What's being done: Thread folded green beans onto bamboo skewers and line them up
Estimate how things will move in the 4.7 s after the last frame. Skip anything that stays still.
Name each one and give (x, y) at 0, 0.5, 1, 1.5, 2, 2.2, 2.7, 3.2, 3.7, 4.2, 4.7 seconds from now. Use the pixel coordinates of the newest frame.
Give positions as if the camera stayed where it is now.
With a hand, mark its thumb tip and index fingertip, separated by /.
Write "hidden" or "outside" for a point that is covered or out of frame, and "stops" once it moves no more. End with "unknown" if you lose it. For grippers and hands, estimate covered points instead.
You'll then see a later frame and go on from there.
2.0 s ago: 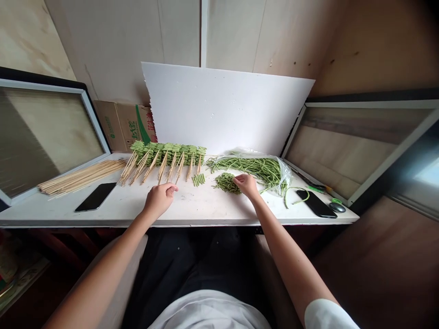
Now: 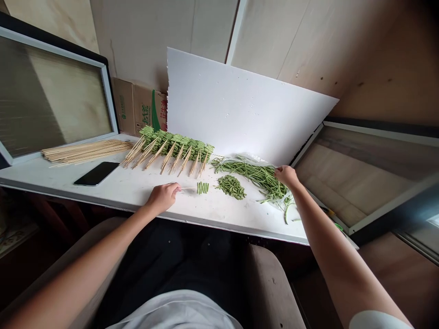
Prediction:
bamboo skewer partly threaded with bean pieces: (198, 188) (198, 188) (158, 178) (151, 184) stops
long green bean: hidden (288, 143) (271, 128) (232, 102) (190, 133) (191, 154) (180, 187) (187, 179) (200, 186) (198, 178) (172, 222)
left hand: (175, 191)/(181, 191) (174, 191)/(179, 191) (138, 177)/(139, 178) (146, 158)/(147, 154) (175, 165)/(180, 174) (156, 154)/(162, 158) (183, 181)/(189, 180) (185, 176)/(177, 185) (198, 184)/(201, 182) (197, 182)/(207, 178) (202, 183)/(204, 187)

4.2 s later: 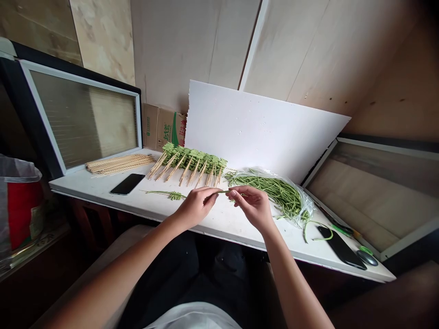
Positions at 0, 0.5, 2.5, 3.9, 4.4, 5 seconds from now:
long green bean: (218, 191) (196, 231) (198, 228) (195, 220) (206, 207) (205, 206)
left hand: (218, 195)/(225, 192) (223, 196)/(223, 200) (216, 194)/(217, 195) (222, 200)/(219, 198) (218, 207)/(217, 215) (219, 204)/(218, 210)
right hand: (231, 192)/(229, 192) (225, 196)/(224, 197) (260, 198)/(259, 206) (228, 199)/(226, 197) (227, 204)/(222, 209) (224, 209)/(222, 207)

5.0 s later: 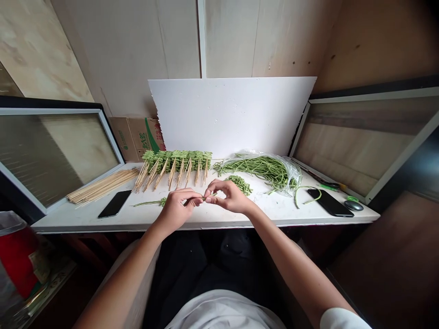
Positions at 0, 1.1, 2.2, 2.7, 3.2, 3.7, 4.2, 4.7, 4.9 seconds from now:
long green bean: (189, 204) (190, 222) (187, 221) (192, 212) (191, 200) (184, 206) (171, 203) stops
short green bean piece: hidden (207, 197) (221, 202) stops
left hand: (202, 198)/(204, 203) (202, 197)/(202, 204) (203, 194)/(201, 185) (206, 195)/(205, 193) (206, 195)/(207, 193) (205, 200)/(206, 209) (201, 193)/(205, 199) (198, 195)/(206, 196) (200, 196)/(208, 195)
right hand: (205, 202)/(205, 200) (205, 197)/(207, 198) (213, 188)/(208, 190) (210, 187)/(210, 188) (205, 193)/(208, 193) (206, 198)/(208, 200) (216, 191)/(217, 195) (225, 192)/(222, 197) (221, 185)/(219, 192)

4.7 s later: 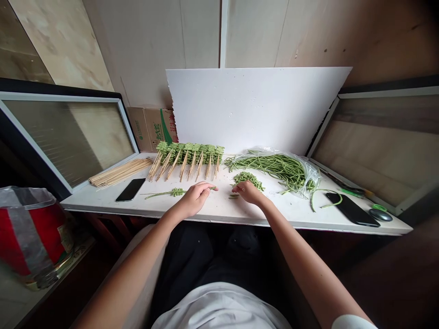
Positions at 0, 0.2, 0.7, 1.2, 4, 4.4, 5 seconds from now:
long green bean: (185, 195) (186, 194) (200, 193) (201, 194) (190, 192) (190, 191) (181, 194)
left hand: (210, 189)/(218, 190) (212, 190)/(220, 189) (218, 191)/(218, 186) (220, 192)/(220, 192) unknown
right hand: (236, 188)/(233, 193) (233, 181)/(230, 188) (218, 187)/(217, 188) (222, 187)/(220, 190) (219, 186)/(221, 187) (220, 185)/(221, 186) (215, 192)/(215, 189)

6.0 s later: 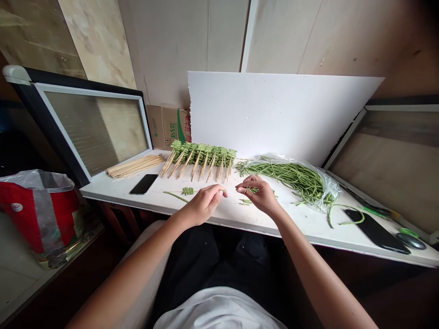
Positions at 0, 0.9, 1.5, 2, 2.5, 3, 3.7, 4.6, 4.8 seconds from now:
long green bean: (187, 201) (189, 202) (189, 206) (191, 206) (187, 207) (187, 208) (191, 207) (176, 221) (183, 211)
left hand: (224, 192)/(227, 198) (231, 196)/(227, 183) (232, 196)/(232, 199) (234, 201)/(233, 207) (227, 195)/(230, 202) (226, 198)/(232, 195) (228, 201)/(230, 189) (229, 198)/(228, 203) (223, 199)/(225, 208)
right hand: (238, 188)/(237, 188) (237, 198)/(231, 194) (238, 192)/(236, 184) (234, 193)/(233, 199) (239, 188)/(240, 189) (244, 194)/(244, 197) (232, 190)/(232, 192) (229, 196)/(230, 198) (228, 200)/(229, 205)

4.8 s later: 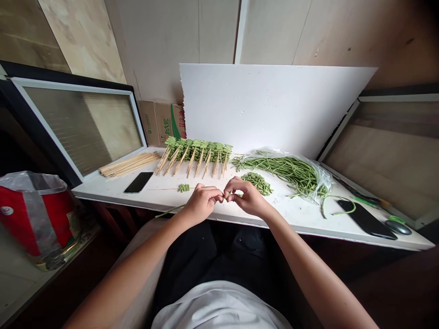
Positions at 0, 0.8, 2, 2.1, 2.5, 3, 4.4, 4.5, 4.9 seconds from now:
long green bean: (178, 208) hidden (190, 182) (218, 187) (218, 192) (205, 182) (200, 190) stops
left hand: (218, 195)/(221, 203) (216, 188)/(222, 190) (220, 189)/(222, 186) (220, 189)/(221, 188) (217, 190)/(218, 200) (206, 179)/(206, 189) (215, 189)/(217, 187) (216, 190)/(219, 188) (220, 195)/(219, 190)
right hand: (223, 195)/(224, 200) (240, 191)/(242, 194) (226, 191)/(225, 187) (225, 190)/(226, 189) (224, 188)/(222, 193) (232, 184)/(230, 186) (250, 179)/(243, 178) (248, 182)/(242, 181) (248, 172)/(240, 173)

